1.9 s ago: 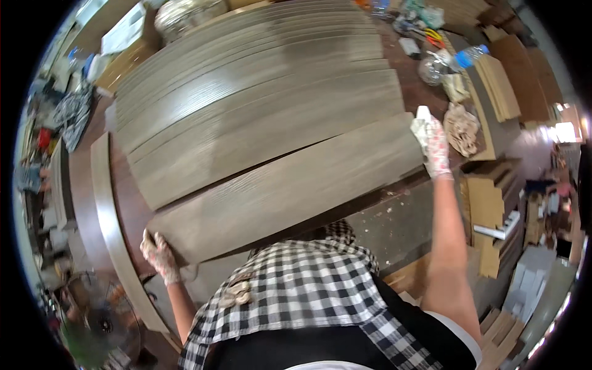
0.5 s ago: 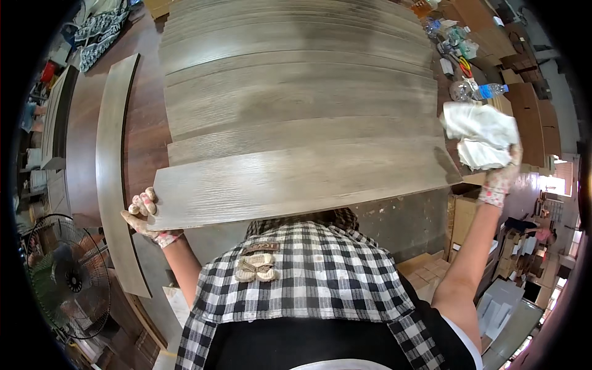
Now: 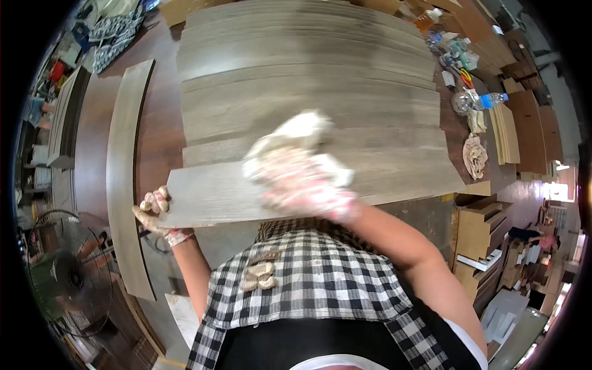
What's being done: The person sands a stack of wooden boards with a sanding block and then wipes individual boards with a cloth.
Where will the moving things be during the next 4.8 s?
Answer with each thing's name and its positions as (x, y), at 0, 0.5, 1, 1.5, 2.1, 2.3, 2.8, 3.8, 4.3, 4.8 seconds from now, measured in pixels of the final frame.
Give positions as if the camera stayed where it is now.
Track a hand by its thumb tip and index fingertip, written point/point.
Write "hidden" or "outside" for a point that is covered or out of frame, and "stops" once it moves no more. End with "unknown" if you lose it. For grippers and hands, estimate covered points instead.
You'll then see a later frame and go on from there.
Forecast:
white wiping cloth: (291, 143) (474, 166) (350, 230) (318, 212) (173, 215) (167, 205) (178, 212) (336, 148) (455, 169) (463, 157)
long grey wood-grain board: (310, 185) (345, 192) (371, 190) (340, 185) (114, 180) (114, 180) (118, 179) (136, 173) stops
long grey wood-grain board: hidden hidden (328, 158) (328, 158) (328, 158) (328, 158) (328, 158) (328, 158) (327, 168) (322, 180)
left hand: (132, 204)/(148, 209) (132, 198)/(138, 210) (109, 185)/(122, 174) (107, 242)/(117, 233) (137, 307)/(139, 299) (132, 291)/(136, 286) (138, 285)/(142, 278) (181, 166)/(169, 149) (151, 182)/(138, 172) (132, 179)/(139, 177)
right hand: (271, 197)/(268, 169) (454, 172)/(455, 175) (346, 219)/(342, 207) (315, 196)/(299, 183) (142, 183)/(144, 191) (137, 181)/(142, 187) (144, 184)/(149, 170) (304, 161)/(310, 143) (460, 162)/(466, 155) (475, 141)/(467, 138)

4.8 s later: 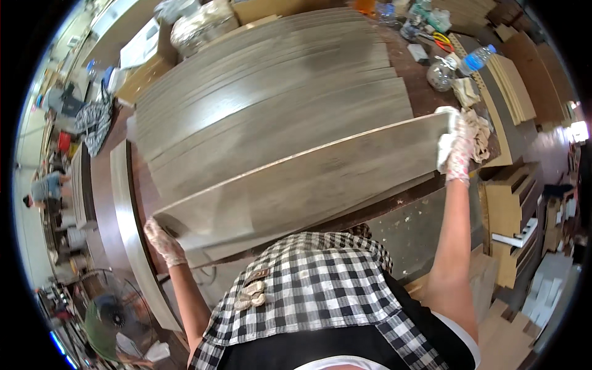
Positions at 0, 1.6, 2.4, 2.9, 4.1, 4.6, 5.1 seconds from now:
white wiping cloth: (448, 139) (451, 220) (326, 176) (209, 213) (414, 127) (450, 124) (463, 112)
long grey wood-grain board: (305, 190) (312, 206) (271, 197) (178, 221) (149, 211) stops
long grey wood-grain board: hidden hidden hidden hidden (316, 167) (334, 163) (348, 166)
left hand: (148, 220)/(154, 216) (152, 239)/(162, 246) (173, 297)/(171, 277) (195, 330)/(195, 321) (226, 195)/(208, 180) (205, 199)/(196, 192) (161, 227)/(172, 215)
right hand: (459, 118)/(450, 117) (460, 196)/(451, 195) (323, 140)/(311, 140) (181, 194)/(190, 196) (372, 125)/(373, 114) (451, 107)/(449, 106) (480, 121)/(471, 114)

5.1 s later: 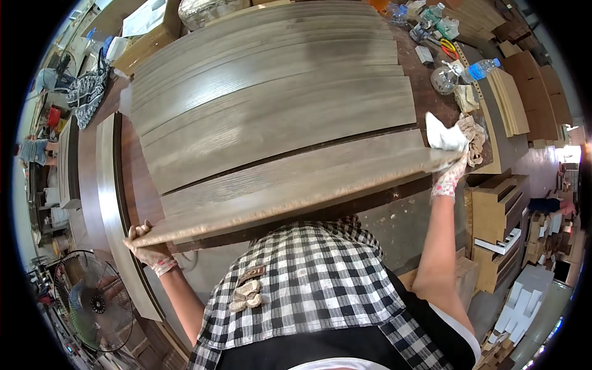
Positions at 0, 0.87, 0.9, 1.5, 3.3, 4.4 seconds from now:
white wiping cloth: (445, 137) (201, 194) (188, 205) (464, 207) (171, 248) (210, 201)
long grey wood-grain board: (301, 196) (286, 204) (284, 205) (301, 218) (142, 227) (115, 236)
left hand: (123, 238)/(133, 227) (140, 240)/(156, 245) (140, 239)/(156, 244) (134, 238)/(143, 244) (167, 342)/(162, 331) (163, 221)/(152, 212)
right hand: (463, 148)/(454, 138) (207, 236)/(201, 228) (190, 248)/(183, 241) (466, 184)/(461, 185) (139, 234)/(150, 229) (203, 223)/(200, 213)

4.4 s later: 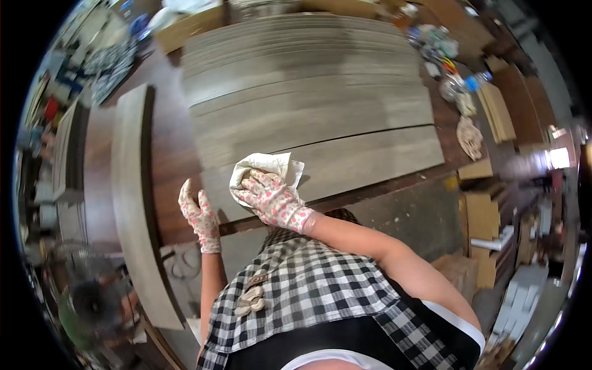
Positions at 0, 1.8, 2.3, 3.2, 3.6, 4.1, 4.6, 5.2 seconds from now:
white wiping cloth: (265, 174) (390, 156) (389, 156) (300, 184) (454, 190) (366, 209) (322, 182) (183, 209)
long grey wood-grain board: (333, 168) (335, 183) (327, 189) (310, 190) (312, 192) (353, 184) (269, 161) (137, 222)
left hand: (201, 194)/(188, 182) (197, 205)/(201, 202) (193, 213)/(195, 210) (209, 202)/(216, 199) (181, 213)/(185, 196) (184, 237)/(191, 230) (180, 290)/(191, 298) (189, 325)/(188, 320)
right hand: (253, 198)/(250, 186) (389, 159)/(385, 153) (374, 173)/(376, 153) (316, 218)/(295, 205) (464, 185)/(462, 182) (366, 184)/(351, 168) (304, 164)/(304, 164) (152, 202)/(159, 201)

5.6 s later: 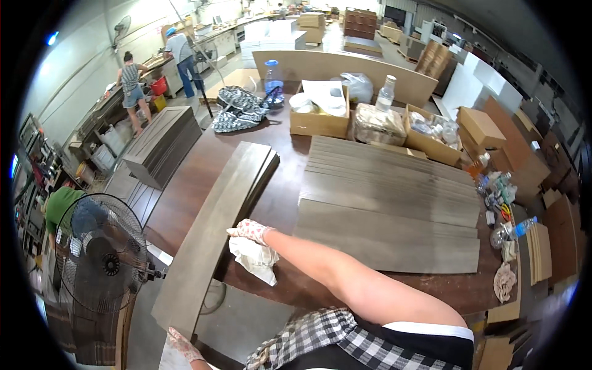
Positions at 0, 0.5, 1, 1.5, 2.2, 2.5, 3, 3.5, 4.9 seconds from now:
white wiping cloth: (254, 258) (323, 277) (372, 255) (461, 259) (477, 304) (478, 311) (407, 282) (366, 289) (293, 274)
long grey wood-grain board: (393, 248) (393, 248) (393, 248) (390, 254) (395, 293) (390, 298) (364, 303) (372, 303) (241, 261)
left hand: (172, 331)/(167, 330) (196, 315)/(169, 288) (268, 243)/(256, 229) (270, 234)/(262, 226) (235, 256)/(246, 254) (259, 279)/(258, 270) (266, 277)/(267, 275) (262, 276)/(263, 274) (163, 343)/(162, 340)
right hand: (228, 234)/(237, 240) (309, 248)/(306, 250) (366, 256)/(367, 244) (477, 252)/(477, 252) (487, 285)/(485, 284) (490, 297)/(490, 295) (381, 298)/(392, 278) (352, 318)/(346, 310) (284, 236)/(288, 245)

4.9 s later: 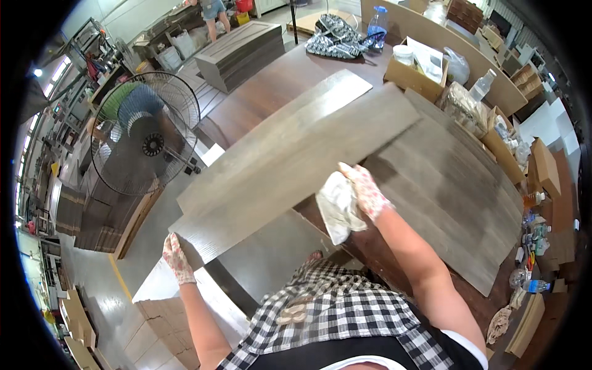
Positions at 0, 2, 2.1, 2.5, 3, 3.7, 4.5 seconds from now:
white wiping cloth: (339, 206) (487, 292) (486, 299) (471, 329) (411, 271) (381, 222) (458, 315)
long grey wood-grain board: (296, 171) (294, 140) stops
long grey wood-grain board: (435, 231) (427, 233) (424, 239) (407, 257) (387, 255) (394, 262) (405, 261)
left hand: (173, 235)/(173, 232) (324, 151)/(328, 147) (322, 152)/(326, 148) (311, 192)/(314, 188) (304, 185)/(307, 184) (309, 180)/(316, 192) (309, 182)/(308, 190)
right hand: (347, 164)/(346, 176) (492, 297)/(490, 290) (492, 300)/(489, 292) (474, 317)/(480, 318) (416, 279)/(424, 271) (366, 228)/(372, 209) (464, 326)/(464, 323)

